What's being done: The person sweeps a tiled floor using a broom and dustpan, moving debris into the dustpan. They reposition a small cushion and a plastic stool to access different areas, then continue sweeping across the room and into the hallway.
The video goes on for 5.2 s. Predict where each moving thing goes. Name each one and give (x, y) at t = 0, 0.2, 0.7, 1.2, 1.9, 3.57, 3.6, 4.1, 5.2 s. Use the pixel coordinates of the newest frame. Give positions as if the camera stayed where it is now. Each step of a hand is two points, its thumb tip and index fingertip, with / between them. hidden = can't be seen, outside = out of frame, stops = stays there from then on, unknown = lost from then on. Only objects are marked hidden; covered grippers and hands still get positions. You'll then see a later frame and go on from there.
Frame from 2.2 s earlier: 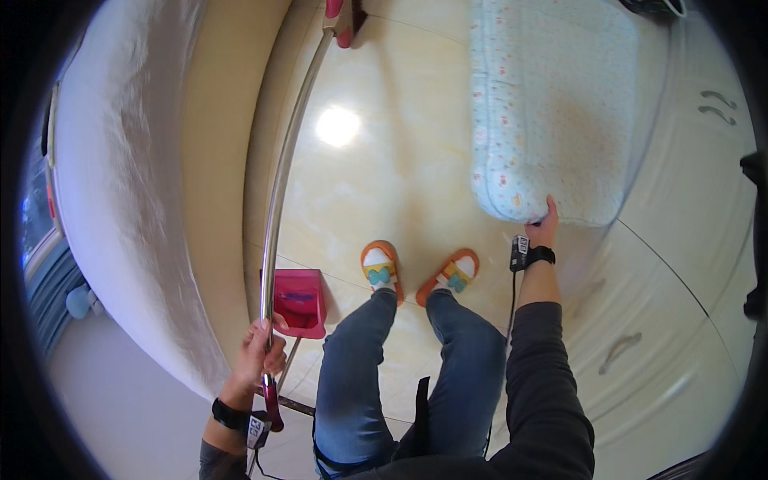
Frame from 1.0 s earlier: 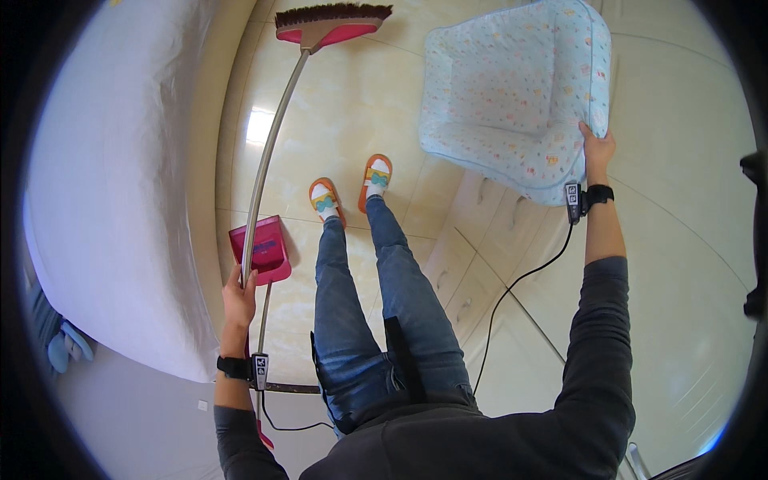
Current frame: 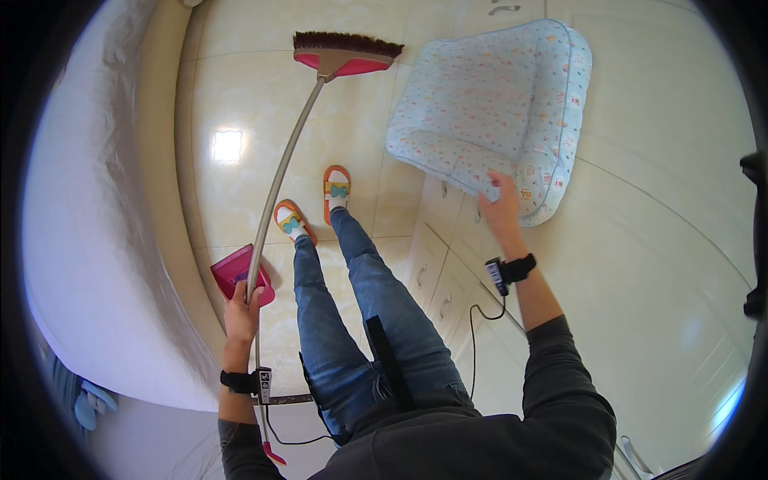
red broom with metal handle: (287, 154) (288, 160) (277, 167) (365, 98) (415, 25) (260, 46) (259, 46) (237, 112) (324, 177)
red long-handled dustpan: (238, 274) (238, 274) (238, 274) (238, 274) (238, 274) (238, 274) (238, 274) (238, 274) (216, 323)
left hand: (261, 288)/(251, 289) (266, 296)/(258, 295) (264, 296)/(256, 295) (309, 277)/(314, 286) (403, 121)/(401, 140) (282, 348)/(277, 342) (284, 349)/(279, 343) (274, 362)/(272, 354) (268, 442)/(262, 453)
right hand: (484, 193)/(496, 173) (524, 193)/(556, 182) (410, 216)/(413, 213) (314, 172)/(308, 190) (394, 41)/(397, 51) (291, 91)/(294, 93) (288, 89)/(292, 91) (319, 147)/(304, 123) (365, 216)/(364, 197)

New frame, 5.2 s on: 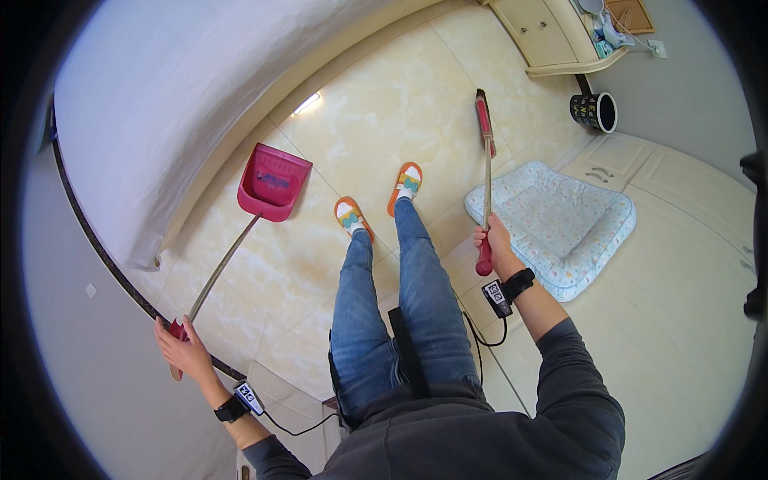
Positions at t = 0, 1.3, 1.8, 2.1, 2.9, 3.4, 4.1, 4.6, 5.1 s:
red broom with metal handle: (487, 174) (471, 146) (410, 215) (445, 249) (375, 278) (434, 233) (414, 243) (373, 250) (468, 201)
red long-handled dustpan: (272, 184) (281, 186) (284, 191) (291, 196) (295, 203) (300, 201) (293, 206) (291, 214) (287, 194)
left hand: (181, 318)/(158, 318) (198, 324)/(188, 318) (207, 323)/(198, 318) (217, 321)/(208, 315) (222, 302)/(214, 301) (225, 300)/(216, 299) (222, 296)/(215, 295) (221, 293)/(214, 291) (214, 300)/(204, 300)
right hand: (491, 216)/(491, 210) (486, 191)/(482, 182) (447, 271)/(444, 253) (473, 314)/(474, 295) (425, 337)/(423, 317) (446, 278)/(449, 261) (449, 301)/(451, 281) (408, 297)/(410, 279) (488, 247)/(486, 241)

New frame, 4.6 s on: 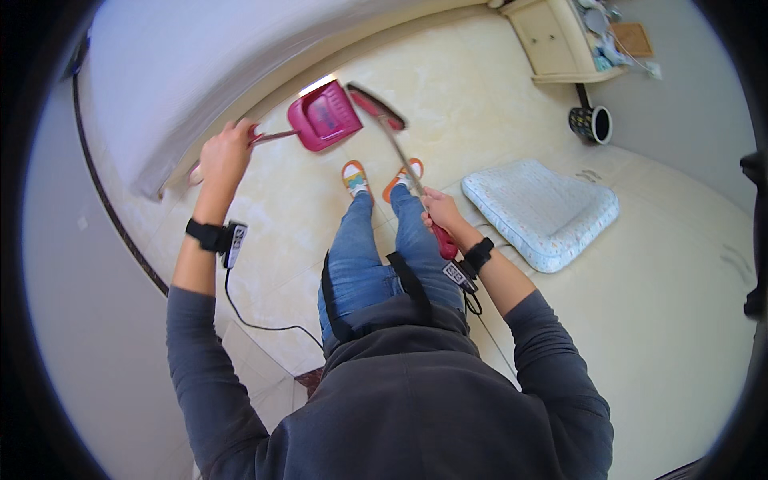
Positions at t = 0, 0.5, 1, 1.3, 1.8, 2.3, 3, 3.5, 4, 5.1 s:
red broom with metal handle: (398, 151) (480, 131) (458, 61) (387, 75) (379, 65) (302, 70) (131, 106) (104, 51) hidden hidden
red long-handled dustpan: (324, 118) (326, 94) (329, 62) (314, 59) (224, 103) (133, 185) (102, 222) (131, 204) (97, 173) (97, 173)
left hand: (250, 138)/(244, 133) (230, 159)/(217, 160) (239, 135)/(222, 141) (243, 120)/(228, 121) (204, 176)/(195, 184) (149, 283)/(147, 292) (117, 297)/(119, 304) (133, 300)/(136, 308) (83, 168)/(86, 173) unknown
right hand: (426, 198)/(425, 189) (497, 171)/(494, 169) (462, 85)/(459, 86) (418, 103)/(412, 101) (429, 80)/(423, 89) (314, 84)/(312, 85) (145, 102)/(145, 99) (111, 55)/(111, 52) unknown

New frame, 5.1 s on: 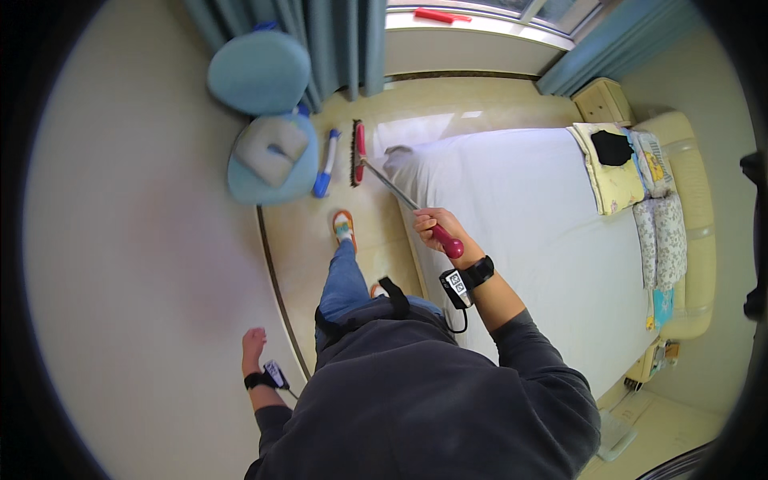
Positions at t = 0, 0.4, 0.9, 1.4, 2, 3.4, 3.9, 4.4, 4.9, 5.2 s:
red broom with metal handle: (391, 187) (412, 106) (468, 97) (516, 80) (557, 83) (566, 97) (576, 108) (509, 107) (498, 92) (523, 92)
left hand: (260, 325)/(261, 326) (263, 139)/(262, 133) (351, 55)/(351, 54) (418, 24)/(417, 25) (476, 22)/(473, 23) (501, 34)/(498, 35) (491, 24)/(486, 26) (467, 16)/(465, 18) (447, 24)/(446, 26) (415, 38)/(413, 40)
right hand: (417, 210)/(430, 215) (427, 136)/(435, 140) (455, 112)/(458, 114) (499, 85)/(507, 92) (548, 86)/(549, 91) (577, 109)/(576, 110) (569, 113)/(569, 115) (500, 109)/(504, 114) (508, 101)/(506, 108) (522, 100)/(521, 104)

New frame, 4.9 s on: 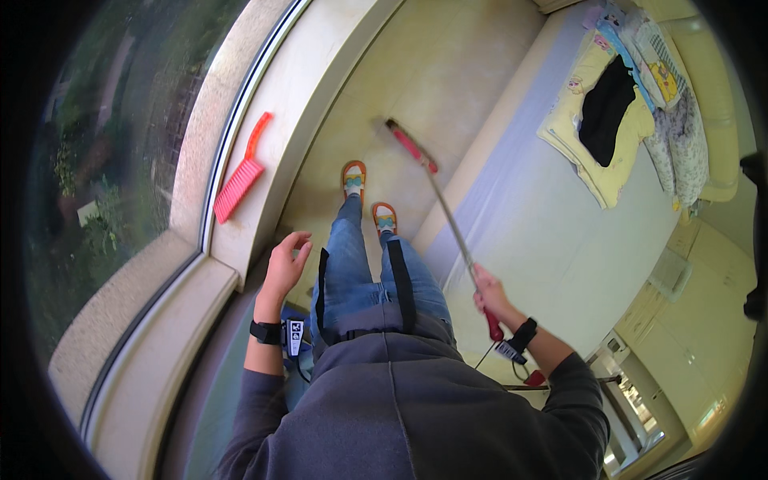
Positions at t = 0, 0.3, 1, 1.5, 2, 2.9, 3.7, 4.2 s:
red broom with metal handle: (450, 220) (472, 132) (381, 278) (414, 256) (376, 301) (346, 281) (385, 351) (413, 379)
left hand: (310, 245)/(309, 237) (321, 318)/(318, 310) (309, 371)/(307, 365) (319, 394)/(317, 388) (334, 413)/(333, 408) (384, 424)/(382, 420) (415, 431)/(412, 428) (450, 432)/(448, 430)
right hand: (476, 274)/(474, 263) (480, 165)/(480, 158) (410, 320)/(409, 306) (424, 287)/(428, 273) (378, 322)/(378, 320) (363, 295)/(362, 294) (410, 363)/(404, 354) (432, 384)/(427, 381)

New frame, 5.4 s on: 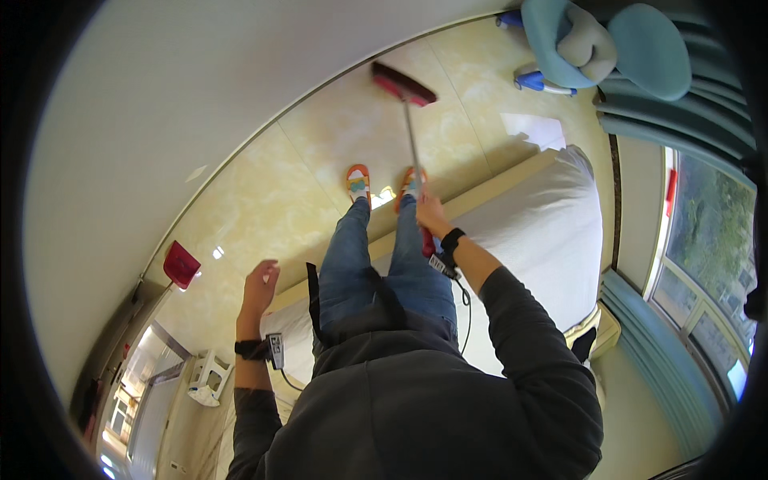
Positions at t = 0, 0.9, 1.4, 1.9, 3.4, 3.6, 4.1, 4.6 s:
red broom with metal handle: (413, 144) (467, 195) (317, 244) (296, 234) (193, 283) (194, 290) (180, 296) (177, 298)
left hand: (276, 270)/(275, 263) (282, 315)/(281, 308) (222, 328)/(222, 321) (217, 327)/(216, 321) (144, 366)/(132, 368) (136, 353)/(122, 353) (137, 339)/(132, 335) (134, 340)/(130, 336)
right hand: (422, 190)/(423, 185) (455, 229)/(455, 224) (314, 277)/(314, 277) (326, 276)/(329, 264) (208, 303)/(210, 295) (207, 308)/(209, 301) (194, 318)/(196, 309) (197, 328)/(197, 316)

